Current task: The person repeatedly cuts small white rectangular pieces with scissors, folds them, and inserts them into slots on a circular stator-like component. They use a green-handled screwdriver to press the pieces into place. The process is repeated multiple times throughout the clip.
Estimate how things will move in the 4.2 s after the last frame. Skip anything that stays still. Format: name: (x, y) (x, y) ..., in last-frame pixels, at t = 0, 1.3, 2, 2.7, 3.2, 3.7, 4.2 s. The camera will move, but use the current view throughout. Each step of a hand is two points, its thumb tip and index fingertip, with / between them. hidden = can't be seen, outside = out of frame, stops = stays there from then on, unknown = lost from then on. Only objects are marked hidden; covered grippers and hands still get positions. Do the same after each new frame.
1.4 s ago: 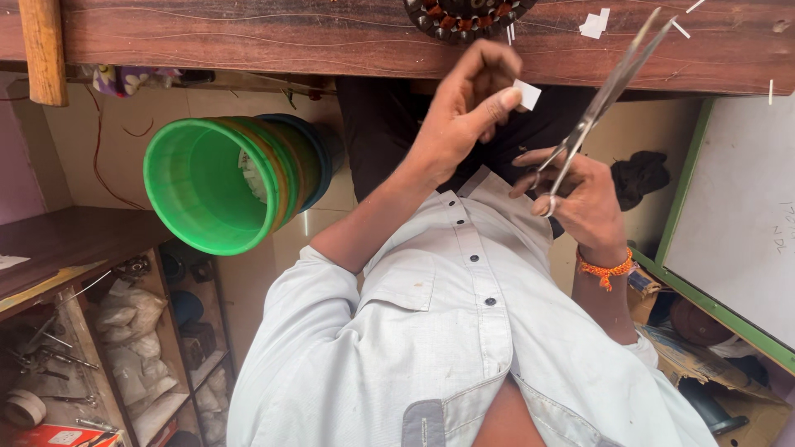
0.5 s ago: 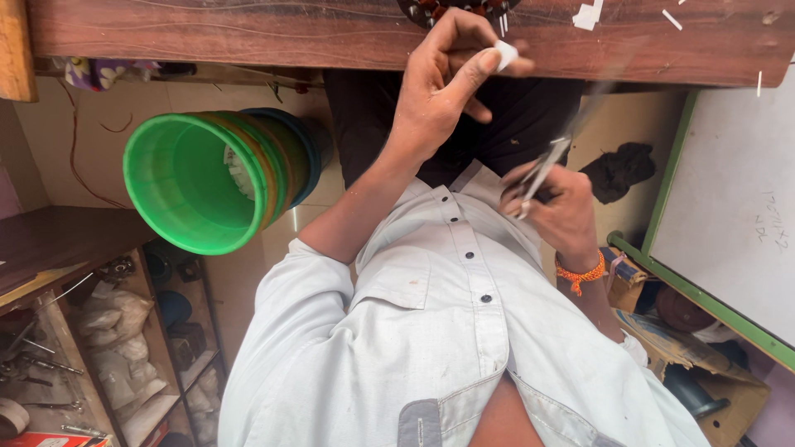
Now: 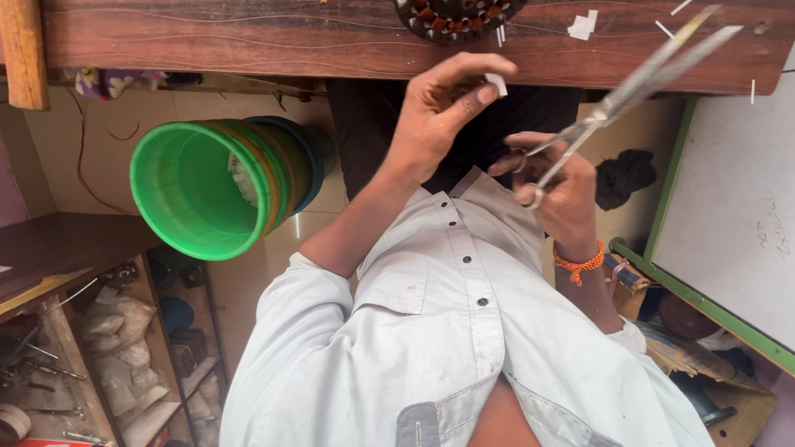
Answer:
metal scissors: (601, 115) (697, 107) outside stops
small white rectangular paper piece: (497, 84) (491, 83) (514, 116) (540, 123) (547, 105) (541, 111) (536, 116)
left hand: (494, 91)/(497, 64) (483, 83)/(496, 73) (500, 118)/(501, 116) (530, 122)/(530, 120) (540, 105)/(537, 100) (515, 108)/(516, 95) (530, 123)/(534, 106)
right hand: (509, 194)/(513, 141) (648, 157)/(649, 123) (529, 110)/(533, 86) (546, 121)/(554, 119) (553, 105)/(552, 90) (525, 108)/(519, 98) (539, 119)/(542, 93)

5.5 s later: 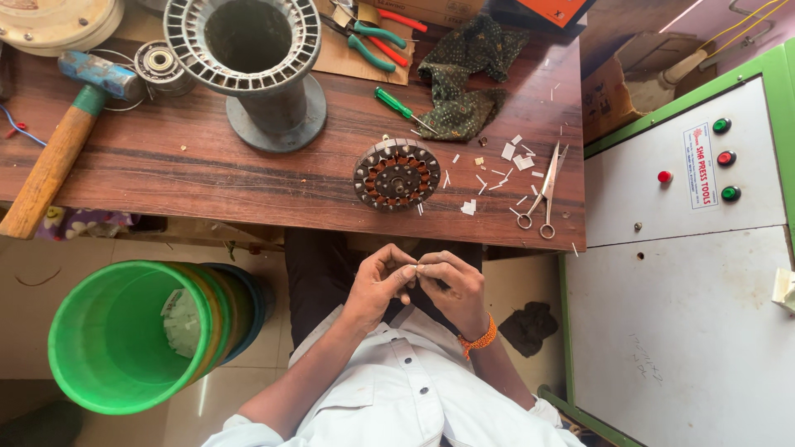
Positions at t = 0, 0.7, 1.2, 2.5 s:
left hand: (413, 267)/(414, 266) (418, 273)/(415, 272) (415, 279)/(411, 278) (422, 283)/(410, 281)
right hand: (416, 270)/(422, 268) (426, 271)/(424, 264) (420, 275)/(420, 273) (429, 281)/(423, 284)

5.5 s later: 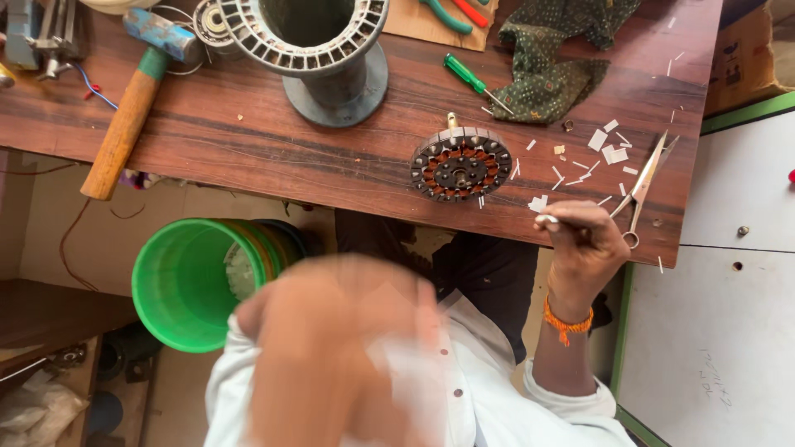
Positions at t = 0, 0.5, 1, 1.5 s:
small white rectangular paper piece: (549, 220) (490, 168) (497, 197) (508, 203)
circular stator with copper windings: (460, 164) (473, 172) (485, 193) (497, 193)
left hand: (464, 336)/(400, 282) (461, 180)/(472, 142) (473, 203)/(485, 168) (475, 200)/(501, 176)
right hand: (547, 210)/(556, 211) (501, 167)/(504, 165) (508, 200)/(500, 198) (525, 200)/(518, 202)

